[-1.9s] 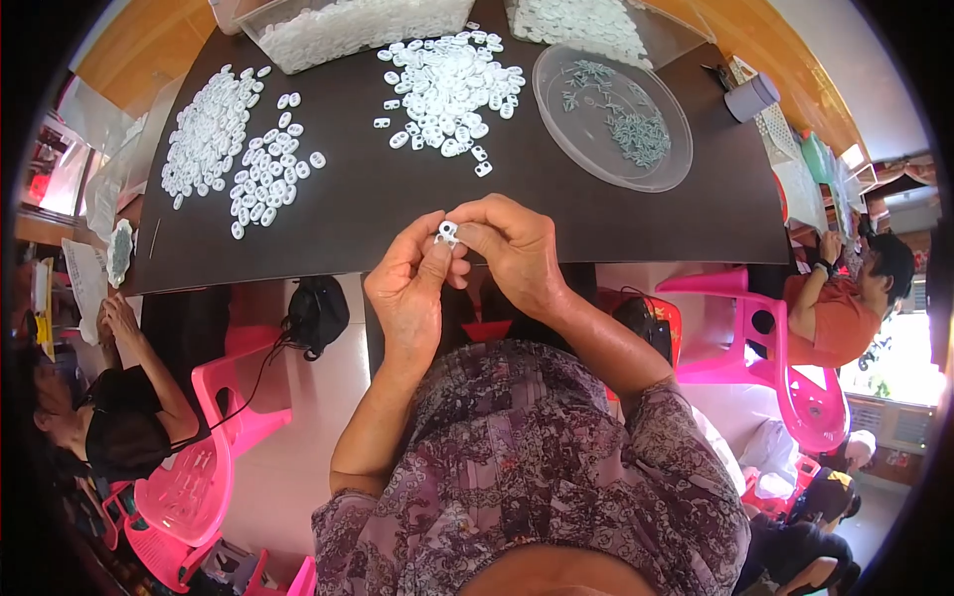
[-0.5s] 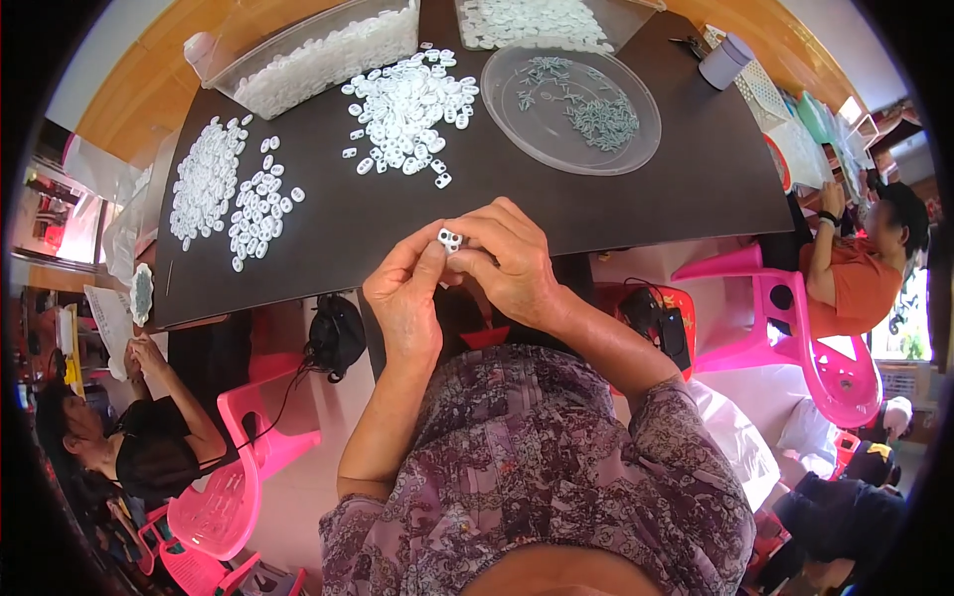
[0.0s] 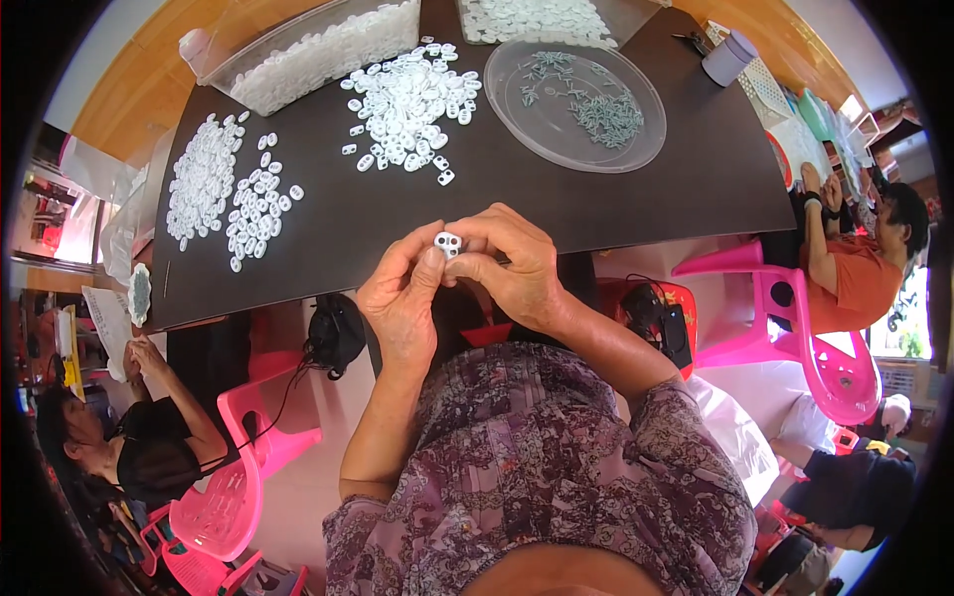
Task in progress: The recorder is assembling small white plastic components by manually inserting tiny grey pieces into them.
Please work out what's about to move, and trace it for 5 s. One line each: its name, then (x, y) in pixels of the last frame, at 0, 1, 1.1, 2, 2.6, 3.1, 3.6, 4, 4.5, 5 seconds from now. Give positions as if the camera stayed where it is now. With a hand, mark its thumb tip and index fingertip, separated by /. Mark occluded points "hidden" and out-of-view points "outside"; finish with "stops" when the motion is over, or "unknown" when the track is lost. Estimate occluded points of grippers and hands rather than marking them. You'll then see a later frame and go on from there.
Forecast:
white plastic cord lock: (447, 244) (442, 250) (440, 251) (437, 262) (446, 230) (471, 53) outside hidden hidden hidden
white plastic two-hole insert: (349, 149) (349, 149) (349, 149) (349, 149) (349, 149) (346, 161) (344, 172) (372, 188) hidden hidden
left hand: (438, 250)/(436, 227) (425, 256)/(427, 241) (424, 254)/(426, 239) (418, 271)/(427, 255) (388, 225)/(394, 209) (348, 152)/(345, 151) (346, 178)/(339, 177) (375, 192)/(376, 181) (444, 217)/(448, 213) unknown
right hand: (457, 262)/(453, 232) (452, 263)/(448, 235) (450, 264)/(446, 235) (432, 269)/(443, 250) (455, 230)/(453, 219) (478, 53)/(477, 42) outside (542, 18)/(538, 8) (537, 109)/(531, 106) (523, 114)/(523, 108)

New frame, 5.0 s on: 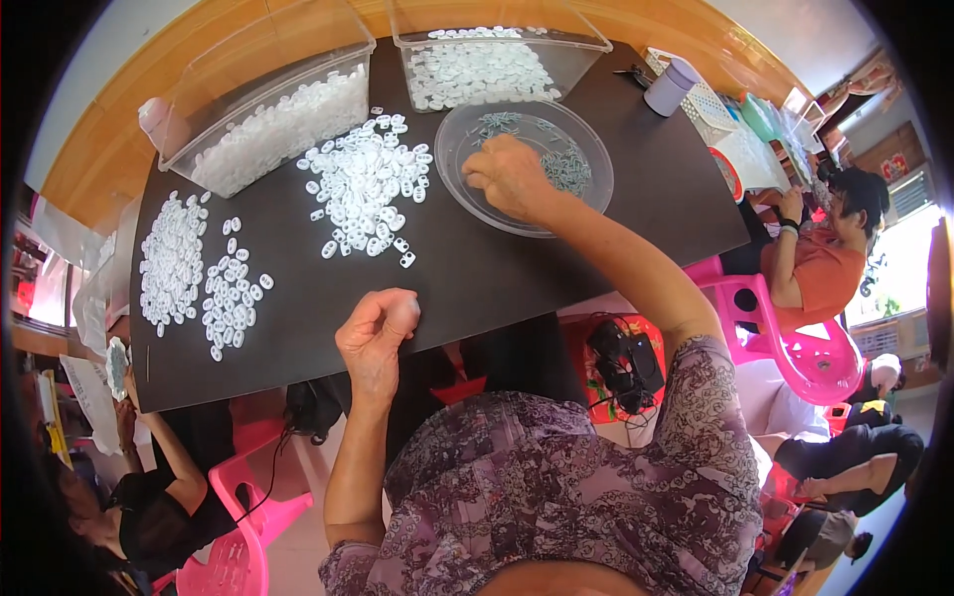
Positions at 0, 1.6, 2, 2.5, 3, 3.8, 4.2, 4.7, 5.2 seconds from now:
white plastic two-hole insert: hidden (409, 309) (410, 309) (407, 309) (404, 307) (396, 324) (394, 330) (386, 326) (384, 324)
tiny grey spring: hidden hidden hidden hidden (423, 291) (407, 322) (405, 326) (400, 321) (395, 317)
right hand: (474, 180)/(473, 175) (490, 178)/(488, 176) (480, 190)/(481, 186) (481, 175)/(488, 174) (437, 287)/(430, 281) (421, 317)/(414, 317) (415, 319)/(411, 323) (407, 315)/(406, 320) (407, 314)/(402, 314)

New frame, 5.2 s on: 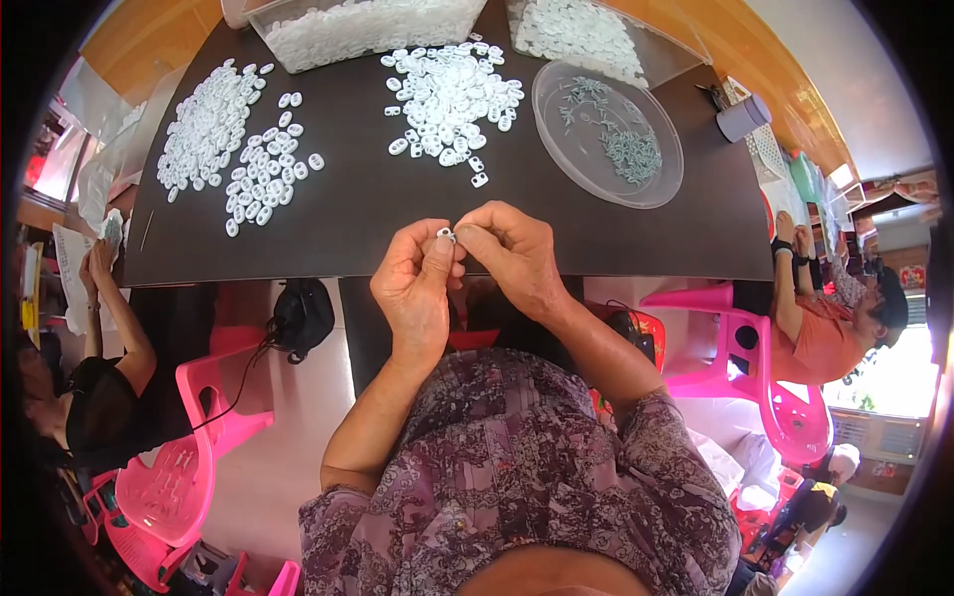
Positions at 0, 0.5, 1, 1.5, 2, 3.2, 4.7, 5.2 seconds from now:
white plastic two-hole insert: (446, 235) (427, 228) (423, 233) (424, 234) (425, 232) (422, 226) (430, 242) (436, 243)
tiny grey spring: (453, 234) (438, 225) (433, 228) (434, 229) (435, 229) (433, 222) hidden hidden
white oval plastic shell: hidden hidden hidden (439, 172) (444, 144) (449, 188) (438, 230) (441, 234)
left hand: (445, 239)/(449, 226) (428, 229)/(431, 222) (420, 232)/(425, 225) (421, 234)/(425, 224) (422, 232)/(426, 223) (420, 227)/(423, 214) (433, 243)/(435, 230) (441, 244)/(437, 219)
right hand: (468, 234)/(461, 234) (471, 174)/(466, 162) (457, 168)/(452, 158) (440, 177)/(439, 163) (450, 150)/(443, 138) (459, 186)/(454, 179) (455, 231)/(450, 226) (456, 238)/(446, 229)

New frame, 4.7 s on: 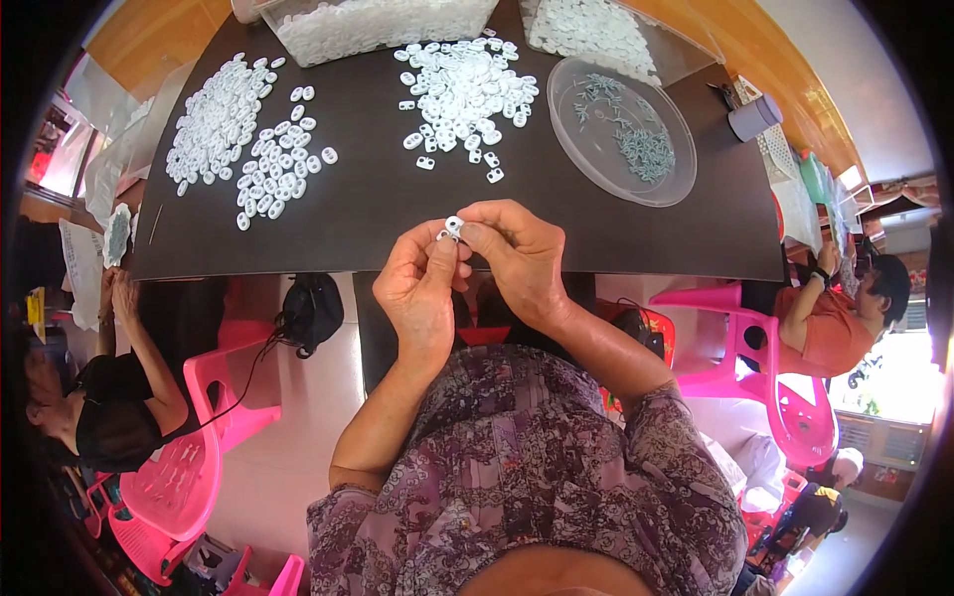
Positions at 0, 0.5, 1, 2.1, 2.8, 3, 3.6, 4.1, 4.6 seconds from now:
white plastic two-hole insert: (446, 237) (452, 238) (462, 240) (473, 254) (471, 261) (473, 263) hidden hidden hidden
white oval plastic shell: (455, 225) (457, 229) (465, 231) (473, 243) (472, 252) (473, 256) (467, 264) (522, 172) hidden
left hand: (449, 238)/(451, 224) (457, 239)/(454, 214) (453, 233)/(459, 217) (459, 253)/(460, 227) (452, 260)/(456, 239) (456, 266)/(462, 243) (452, 268)/(456, 253) (411, 171)/(418, 159) (431, 178)/(433, 174)
right hand: (472, 225)/(466, 221) (473, 233)/(463, 224) (475, 250)/(472, 218) (478, 259)/(484, 230) (470, 267)/(484, 234) (471, 268)/(485, 238) (468, 268)/(474, 251) (530, 176)/(533, 155) outside

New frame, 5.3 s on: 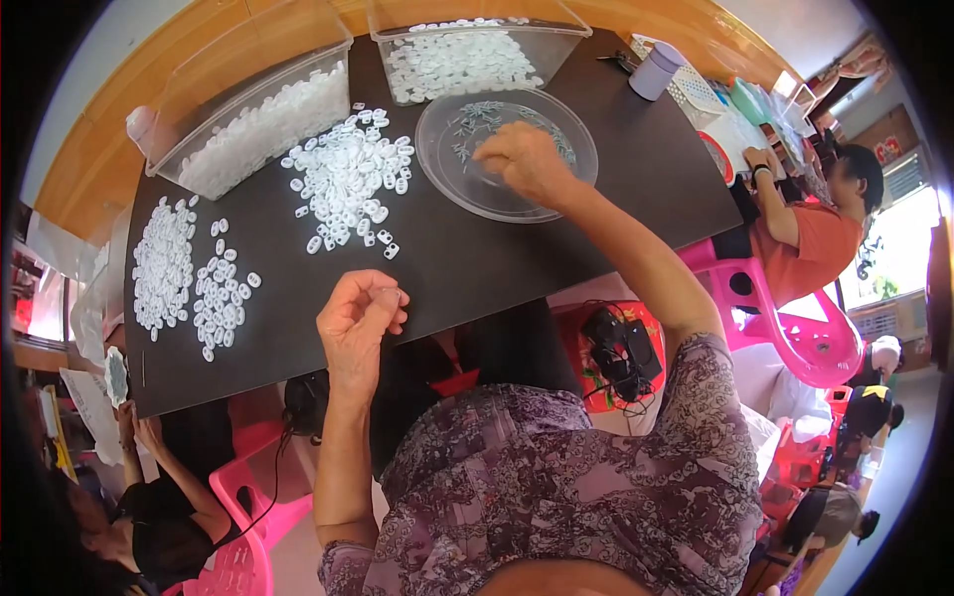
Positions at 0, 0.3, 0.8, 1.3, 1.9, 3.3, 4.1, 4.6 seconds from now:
white plastic two-hole insert: hidden hidden hidden (391, 317) (392, 329) (381, 331) (353, 328) (342, 331)
tiny grey spring: hidden hidden hidden (412, 311) (410, 323) (397, 322) (371, 316) (359, 317)
left hand: (391, 289)/(395, 285) (398, 305)/(394, 289) (391, 300)/(391, 288) (398, 315)/(398, 303) (404, 328)/(400, 314) (391, 328)/(388, 312) (367, 327)/(358, 304) (353, 328)/(349, 309)
right hand: (488, 163)/(481, 160) (473, 171)/(472, 170) (478, 179)/(478, 175) (423, 310)/(420, 296) (422, 320)/(417, 308) (408, 315)/(402, 311) (409, 253)/(403, 247) (390, 218)/(373, 221)

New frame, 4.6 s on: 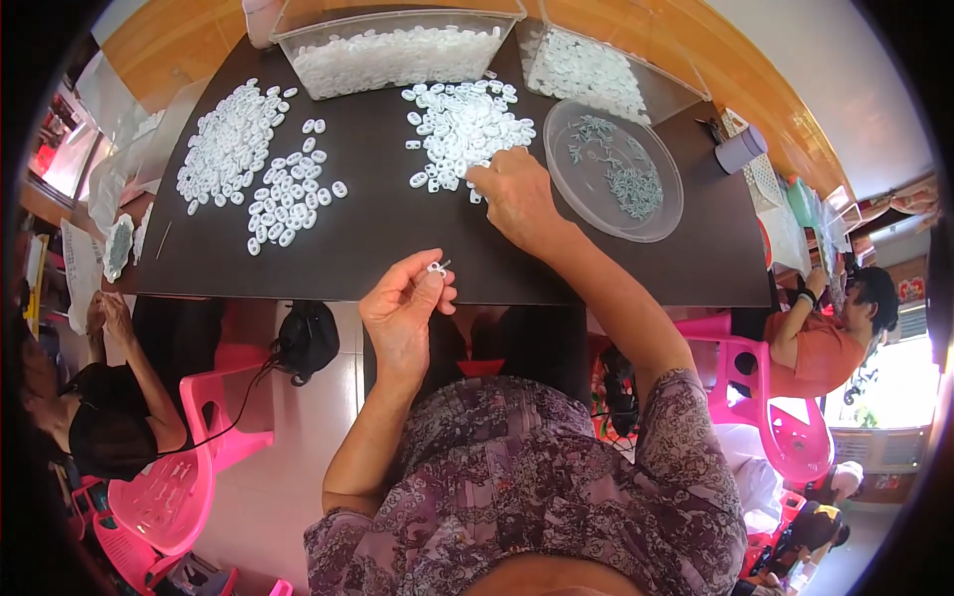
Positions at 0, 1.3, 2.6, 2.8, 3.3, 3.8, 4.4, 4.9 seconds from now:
white plastic two-hole insert: (435, 268) (444, 265) (451, 273) (452, 274) (450, 275) (450, 276) (455, 274) (459, 272)
white oval plastic shell: hidden (472, 246) (464, 257) (467, 259) (468, 257) (461, 267) stops
left hand: (437, 271)/(436, 252) (444, 268)/(446, 250) (451, 275)/(452, 261) (451, 275)/(454, 263) (452, 278)/(454, 264) (454, 279)/(456, 265) (459, 275)/(454, 252) (454, 267)/(453, 253)
right hand: (493, 184)/(476, 180) (479, 242)/(473, 236) (475, 253)/(467, 247) (475, 254)/(467, 248) (475, 252)/(468, 248) (472, 261)/(464, 255) (476, 262)/(470, 257) (474, 282)/(469, 259)

